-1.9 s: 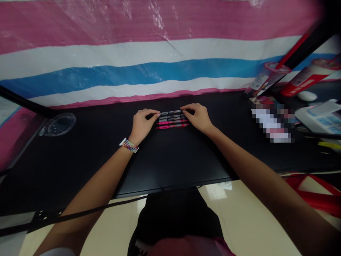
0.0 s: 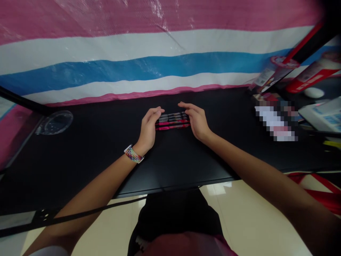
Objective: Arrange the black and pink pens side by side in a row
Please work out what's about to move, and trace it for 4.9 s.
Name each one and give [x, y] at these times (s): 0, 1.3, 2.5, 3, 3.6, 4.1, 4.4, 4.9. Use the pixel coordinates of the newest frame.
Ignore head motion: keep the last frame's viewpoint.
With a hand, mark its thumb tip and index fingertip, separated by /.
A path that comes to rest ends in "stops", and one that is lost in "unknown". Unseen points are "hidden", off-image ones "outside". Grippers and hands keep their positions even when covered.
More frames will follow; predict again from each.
pink pen: [173, 127] [171, 115] [171, 108] [171, 105] [170, 108] stops
left hand: [160, 111]/[164, 114] [169, 117]/[169, 117] [160, 108]/[156, 109] [155, 106]/[155, 107] [155, 106]/[155, 118] [161, 112]/[155, 99] [161, 111]/[156, 101] [160, 110]/[161, 109]
right hand: [185, 113]/[178, 106] [177, 112]/[176, 114] [184, 108]/[183, 104] [188, 105]/[188, 101] [182, 110]/[182, 106] stops

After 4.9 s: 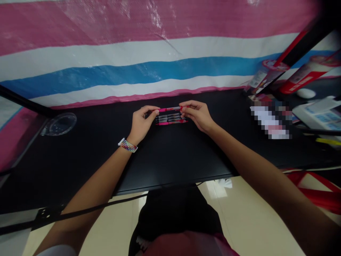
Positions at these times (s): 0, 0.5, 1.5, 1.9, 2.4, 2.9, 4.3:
right hand: [182, 109]/[180, 104] [185, 104]/[173, 103] [189, 97]/[175, 100] [190, 95]/[175, 99] [183, 108]/[179, 107] [186, 110]/[179, 110] [173, 126]/[173, 127]

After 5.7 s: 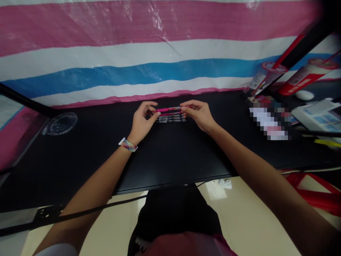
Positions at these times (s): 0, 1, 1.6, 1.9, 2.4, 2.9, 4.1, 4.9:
left hand: [160, 111]/[158, 108] [155, 107]/[153, 110] [155, 109]/[155, 118] [158, 110]/[156, 103] [163, 114]/[155, 98] [161, 113]/[160, 113] stops
right hand: [180, 109]/[180, 106] [185, 107]/[185, 102] [181, 111]/[179, 106] [181, 110]/[180, 106] [181, 111]/[179, 107] [181, 111]/[180, 106] [188, 104]/[175, 104] [186, 101]/[177, 103]

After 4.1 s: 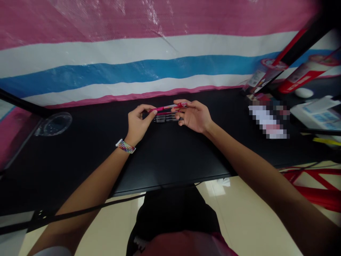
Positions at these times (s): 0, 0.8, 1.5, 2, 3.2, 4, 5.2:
pink pen: [170, 107] [171, 106] [168, 110] [169, 110] [168, 114] stops
black pen with gray grip: [168, 120] [168, 120] [168, 120] [168, 120] [169, 125] [166, 130] [166, 109]
left hand: [157, 110]/[156, 110] [158, 110]/[157, 110] [155, 111]/[157, 110] [153, 108]/[155, 103] [155, 111]/[158, 112] [151, 107]/[153, 108] [156, 109]/[157, 108]
right hand: [186, 103]/[173, 103] [184, 100]/[175, 102] [184, 108]/[176, 107] [187, 104]/[180, 95] [177, 113]/[169, 107] [166, 131]/[162, 132] [177, 108]/[177, 106]

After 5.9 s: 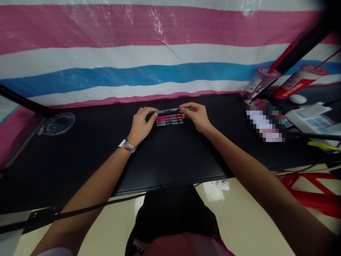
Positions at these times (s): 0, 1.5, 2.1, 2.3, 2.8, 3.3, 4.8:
left hand: [157, 114]/[158, 112] [152, 108]/[150, 109] [156, 111]/[156, 114] [155, 110]/[154, 119] [158, 112]/[154, 103] [157, 112]/[157, 114] [158, 111]/[157, 109]
right hand: [180, 110]/[180, 108] [184, 106]/[185, 105] [183, 109]/[184, 107] [182, 110]/[182, 108] [181, 110]/[182, 108] [181, 111]/[181, 109] [187, 105]/[180, 103]

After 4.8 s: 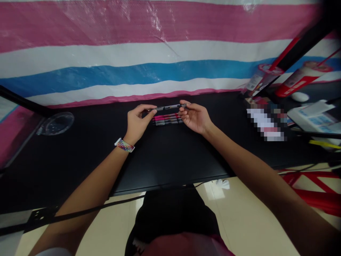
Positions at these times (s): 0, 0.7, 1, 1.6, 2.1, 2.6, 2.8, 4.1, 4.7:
black pen with gray grip: [168, 123] [168, 123] [168, 123] [167, 125] [168, 127] [169, 115] stops
left hand: [156, 110]/[156, 108] [154, 112]/[156, 110] [154, 114]/[156, 113] [152, 110]/[155, 110] [160, 113]/[161, 110] [162, 116]/[162, 114] [159, 113]/[158, 111] [156, 115]/[159, 113] [156, 116]/[162, 114]
right hand: [186, 104]/[179, 102] [180, 111]/[174, 110] [182, 113]/[174, 112] [176, 119]/[170, 120] [170, 127]/[168, 128] [175, 111]/[174, 110] [178, 108]/[176, 111] [180, 111]/[177, 109] [179, 114]/[177, 112]

